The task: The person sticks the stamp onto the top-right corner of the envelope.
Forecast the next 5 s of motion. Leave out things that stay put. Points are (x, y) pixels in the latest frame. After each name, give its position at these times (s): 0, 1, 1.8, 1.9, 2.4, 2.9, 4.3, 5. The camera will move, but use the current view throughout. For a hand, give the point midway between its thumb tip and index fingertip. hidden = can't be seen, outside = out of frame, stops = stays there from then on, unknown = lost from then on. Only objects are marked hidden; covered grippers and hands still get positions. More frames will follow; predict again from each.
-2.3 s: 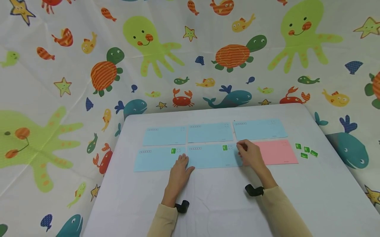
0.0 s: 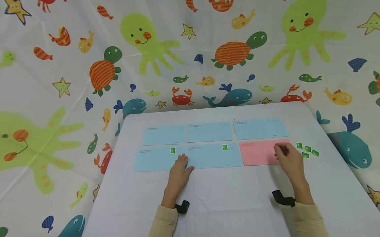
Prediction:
right hand: (274, 147) (294, 149) (304, 153) stops

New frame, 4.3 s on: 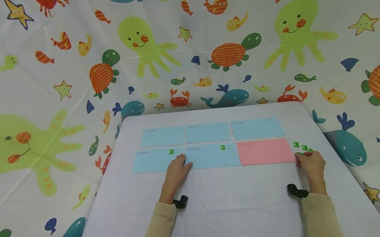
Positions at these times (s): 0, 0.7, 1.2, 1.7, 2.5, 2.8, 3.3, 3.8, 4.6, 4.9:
left hand: (185, 160) (210, 158) (227, 160) (237, 159) (241, 161) (240, 161) unknown

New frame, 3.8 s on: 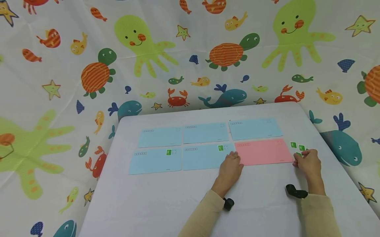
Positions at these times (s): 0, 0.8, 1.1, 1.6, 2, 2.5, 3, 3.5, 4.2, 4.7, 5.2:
green postage stamp: (299, 155) (300, 155) (298, 155) (295, 154) (296, 154) (297, 152) (296, 148) (287, 143) (276, 143) stops
right hand: (299, 155) (303, 155) (301, 153) (295, 153) (299, 154) (297, 154) (297, 149) (289, 144) (277, 143) stops

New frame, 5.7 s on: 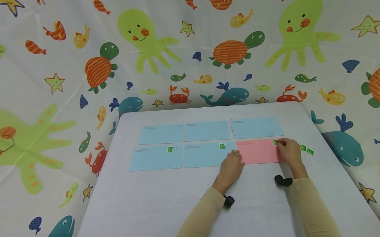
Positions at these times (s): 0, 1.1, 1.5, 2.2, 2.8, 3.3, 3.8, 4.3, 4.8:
right hand: (276, 143) (293, 141) (305, 140) (314, 145) (313, 152) (311, 152) stops

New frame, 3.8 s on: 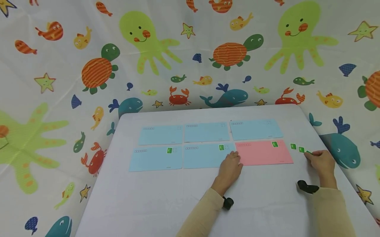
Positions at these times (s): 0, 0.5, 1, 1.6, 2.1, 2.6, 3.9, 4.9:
left hand: (238, 161) (238, 160) (239, 160) (239, 160) (237, 154) (230, 136) (232, 137) (231, 139)
right hand: (310, 156) (310, 156) (309, 156) (311, 156) (311, 156) (312, 156) (313, 152) (300, 154)

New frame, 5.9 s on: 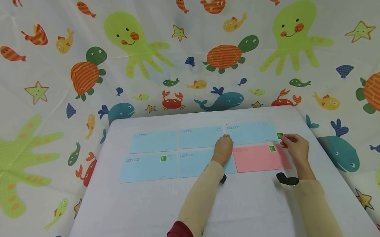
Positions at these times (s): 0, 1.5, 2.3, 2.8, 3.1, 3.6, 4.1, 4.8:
green postage stamp: (280, 136) (266, 123) (262, 125) stops
right hand: (281, 136) (267, 123) (264, 126) (263, 126) stops

